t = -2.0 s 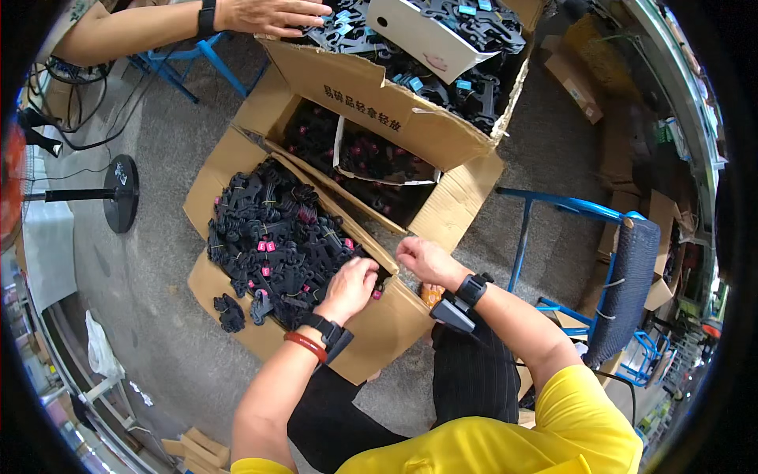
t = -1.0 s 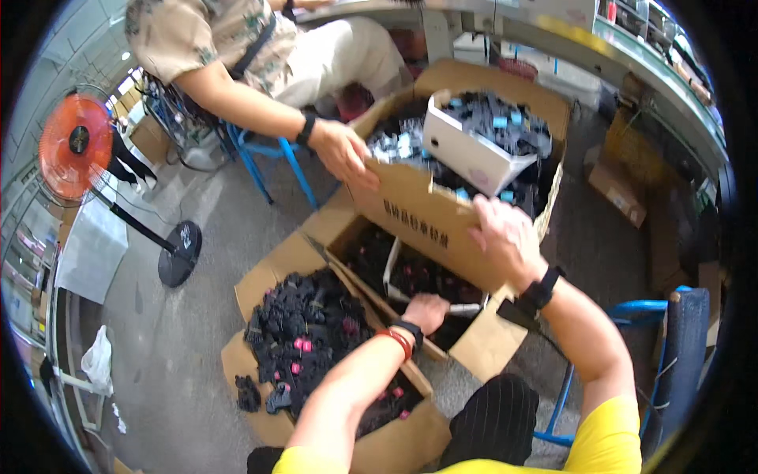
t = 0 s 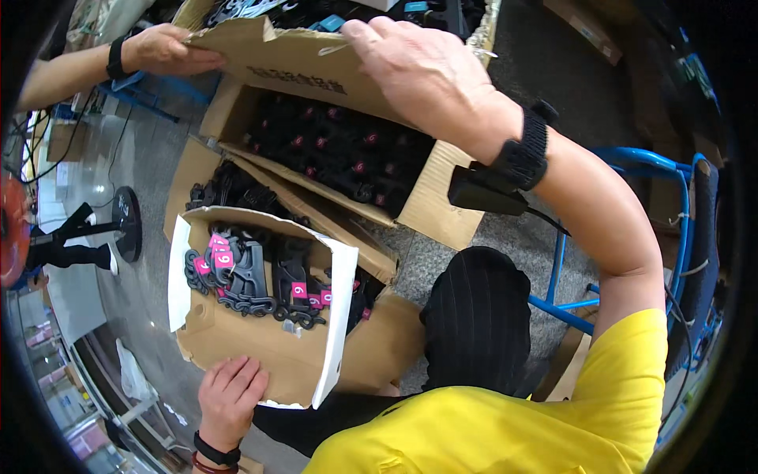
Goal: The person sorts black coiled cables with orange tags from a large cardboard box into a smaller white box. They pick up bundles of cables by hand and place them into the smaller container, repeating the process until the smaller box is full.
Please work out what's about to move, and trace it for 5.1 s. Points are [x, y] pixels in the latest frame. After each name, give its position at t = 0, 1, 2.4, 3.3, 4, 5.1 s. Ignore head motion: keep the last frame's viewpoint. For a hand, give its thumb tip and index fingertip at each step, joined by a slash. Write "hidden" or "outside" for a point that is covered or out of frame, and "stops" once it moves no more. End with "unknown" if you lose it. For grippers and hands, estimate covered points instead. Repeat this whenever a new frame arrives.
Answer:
small white cardboard shoebox: [263, 305] [263, 328] [271, 323] [273, 318] [257, 339] [237, 389]
large bunch of black hangers with pink tags: [231, 270] [264, 292] [375, 173] hidden hidden hidden
small bundle of black hangers with pink tags: [298, 288] [314, 314] [313, 309] [331, 320] [333, 138] hidden
left hand: [262, 390]/[263, 375] [288, 387]/[287, 372] [282, 384]/[283, 371] [289, 385]/[286, 371] [281, 405]/[281, 391] [281, 454]/[286, 446]
right hand: [375, 55]/[368, 38] [279, 278]/[229, 263] [405, 172]/[369, 163] [329, 306]/[329, 302] [353, 142]/[343, 120] unknown

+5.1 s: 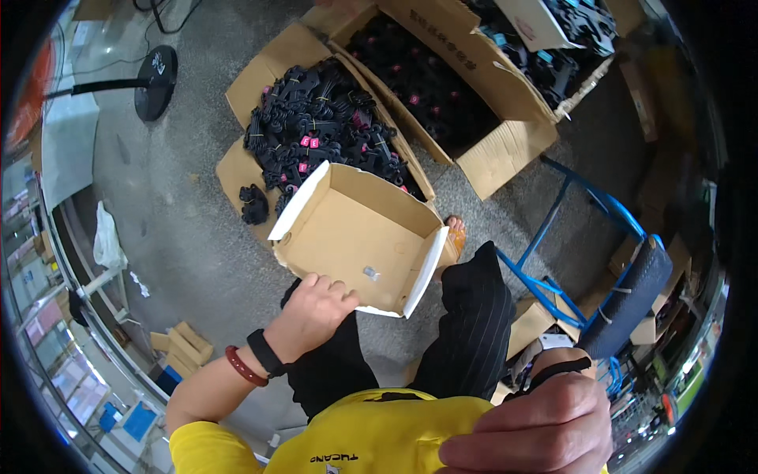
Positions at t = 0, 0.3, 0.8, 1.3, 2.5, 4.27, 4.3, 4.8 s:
small white cardboard shoebox: [359, 239] [374, 276] [311, 302] [344, 365] [341, 339] [394, 416] [392, 417] [396, 401]
large brown cardboard box: hidden hidden [441, 473] [441, 473] [441, 473] [457, 436] [458, 435] [453, 400]
left hand: [343, 307]/[347, 301] [350, 354]/[356, 344] [268, 401]/[284, 403] [259, 334]/[264, 326] [286, 246]/[288, 231] [374, 421]/[389, 406] [372, 421]/[387, 409] [376, 410]/[370, 398]
right hand: outside [351, 442]/[336, 412] [299, 371]/[309, 358] [342, 405]/[349, 391] [310, 379]/[319, 377] [385, 435]/[391, 432] [387, 435]/[393, 432] [419, 417]/[421, 416]

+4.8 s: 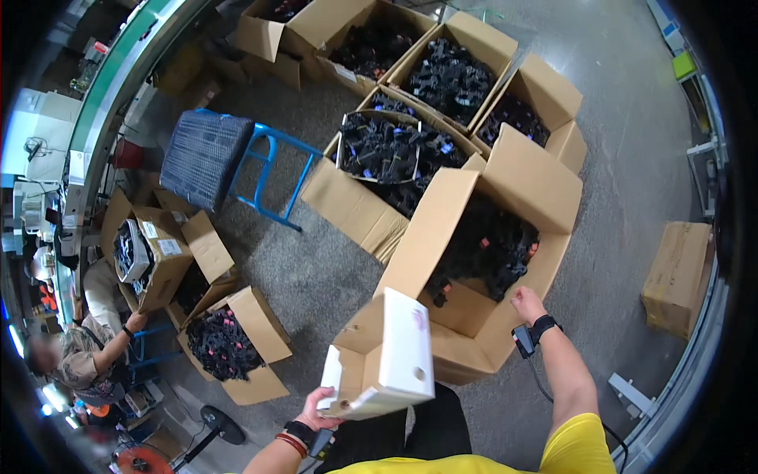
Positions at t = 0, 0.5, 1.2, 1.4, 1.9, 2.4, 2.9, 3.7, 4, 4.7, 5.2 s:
small white cardboard shoebox: [379, 358] [453, 373] [485, 381] [479, 388] [446, 389] [448, 389] [465, 374] [467, 354] [465, 373] [471, 370] [466, 357]
bundle of black hangers with orange tags: hidden hidden hidden hidden hidden hidden hidden hidden hidden [468, 211] [460, 235]
left hand: [330, 388]/[348, 384] [419, 400]/[409, 384] [462, 414]/[448, 403] [455, 417]/[437, 405] [424, 418]/[398, 402] [425, 416]/[405, 400] [451, 412]/[425, 402] [463, 395]/[435, 391] [462, 421]/[442, 418] [468, 414]/[447, 407] [461, 397]/[437, 393]
right hand: [513, 301]/[517, 295] [514, 288]/[513, 286] [505, 284]/[505, 284] [491, 306]/[489, 306] [424, 230]/[406, 192] [438, 252]/[436, 241] [524, 252]/[519, 235] [499, 255]/[497, 220] [465, 221]/[462, 188] [471, 226]/[463, 201] [472, 251]/[459, 214]

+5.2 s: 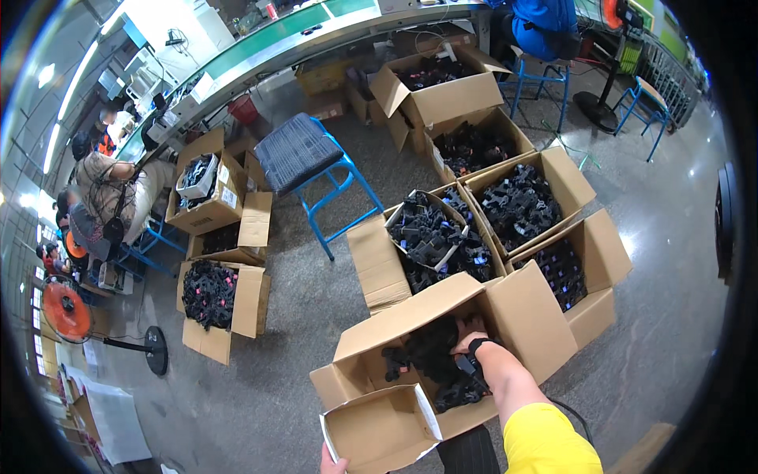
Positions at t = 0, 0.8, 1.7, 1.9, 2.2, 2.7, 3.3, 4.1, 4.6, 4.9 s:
small white cardboard shoebox: [380, 429] [371, 428] [379, 445] [378, 444] stops
bundle of black hangers with orange tags: [450, 334] [391, 417] [374, 453] [374, 451] [374, 447] [366, 445] [371, 454] [378, 452] [381, 454] hidden
bundle of black hangers with orange tags: hidden hidden [427, 335] [426, 347] [445, 336] [376, 426] [394, 443] [394, 437] [399, 436] hidden
bundle of black hangers with orange tags: hidden hidden hidden hidden hidden hidden [476, 342] [459, 351] [356, 437] [349, 439]
left hand: [349, 455]/[335, 439] [346, 457]/[336, 439] outside/[332, 463] [333, 473]/[332, 462] [336, 470]/[335, 458] [343, 466]/[333, 442] [333, 467]/[333, 461] [334, 467]/[334, 459] [338, 465]/[339, 452] [339, 464]/[340, 451]
right hand: [451, 352]/[461, 317] [418, 436]/[403, 395] [428, 346]/[442, 321] [425, 359]/[430, 335] [448, 348]/[459, 325] [386, 441]/[391, 411] [463, 335]/[477, 314] [464, 354]/[466, 344] [380, 427]/[379, 407] [361, 434]/[354, 417]

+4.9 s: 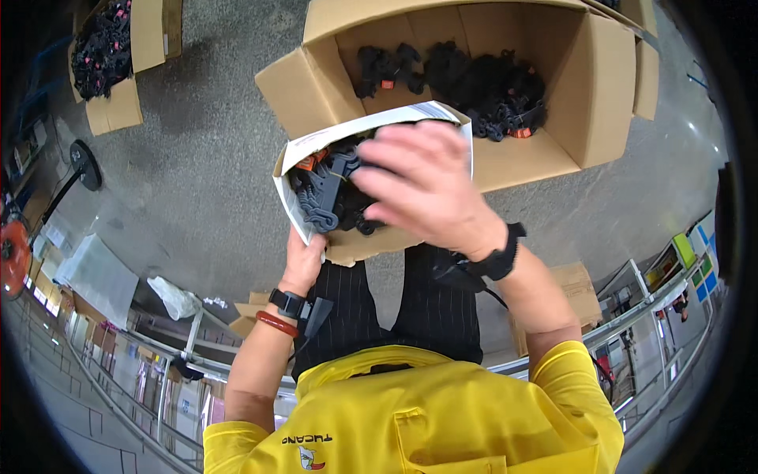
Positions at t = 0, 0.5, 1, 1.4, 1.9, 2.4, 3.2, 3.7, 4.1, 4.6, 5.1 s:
small white cardboard shoebox: [370, 184] [353, 186] [352, 184] [352, 188] [359, 184] [358, 184] [363, 190] [363, 181] stops
bundle of black hangers with orange tags: [326, 190] [332, 188] [325, 190] [329, 191] [345, 184] [349, 180] [352, 191] [348, 184] [344, 184] stops
bundle of black hangers with orange tags: hidden hidden hidden [394, 65] [476, 78] [341, 236] [359, 237] [367, 229] [362, 229] [357, 228] [364, 227]
bundle of black hangers with orange tags: [374, 70] [374, 70] [374, 70] [374, 70] [374, 70] [374, 70] [423, 76] [458, 205] [452, 200] [430, 194] [441, 190]
left hand: [321, 236]/[317, 212] [303, 247]/[297, 226] [308, 246]/[300, 229] [309, 250]/[301, 229] [317, 246]/[309, 226] [317, 239]/[310, 217] [316, 252]/[312, 224] [327, 254]/[323, 223] [325, 253]/[320, 226] [322, 255]/[315, 230] [325, 253]/[321, 232]
right hand: [383, 210]/[373, 179] [509, 109]/[526, 77] [478, 96]/[488, 66] [393, 84]/[387, 47] [477, 91]/[504, 52] [429, 192]/[426, 163] [438, 90]/[431, 59] [453, 221]/[460, 189] [449, 216]/[475, 180] [492, 161]/[521, 134] [524, 111]/[539, 103]

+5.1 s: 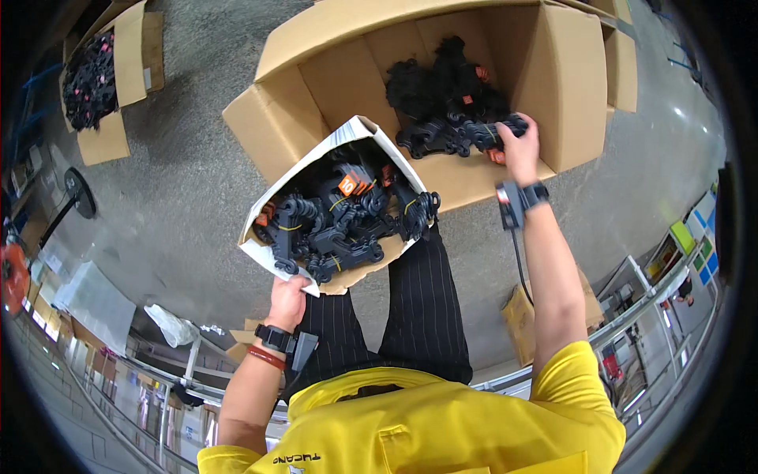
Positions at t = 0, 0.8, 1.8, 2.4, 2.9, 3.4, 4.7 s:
small white cardboard shoebox: [335, 207] [340, 206] [350, 202] [350, 195] [352, 178] [366, 162] [368, 158]
bundle of black hangers with orange tags: [316, 213] [327, 208] [325, 207] [321, 201] [331, 175] hidden hidden
bundle of black hangers with orange tags: [343, 255] [357, 248] [355, 253] [358, 247] [370, 222] hidden hidden
bundle of black hangers with orange tags: [418, 213] hidden [435, 224] [438, 215] [447, 179] [485, 161] [484, 154]
bundle of black hangers with orange tags: [493, 133] [379, 168] [403, 175] [395, 165] [412, 117] hidden hidden
bunch of black hangers with orange tags: hidden hidden [466, 66] [504, 68] [571, 151] [383, 197] [368, 255]
left hand: [307, 281]/[301, 261] [317, 278]/[313, 253] [304, 279]/[298, 250] [306, 278]/[302, 250] [317, 263]/[312, 232] [327, 250]/[322, 225] [328, 251]/[324, 217]
right hand: [500, 124]/[516, 114] [378, 171]/[406, 143] [463, 90]/[482, 51] [500, 87]/[509, 48] [580, 189]/[627, 110] [414, 226]/[417, 140] [400, 295]/[403, 290]

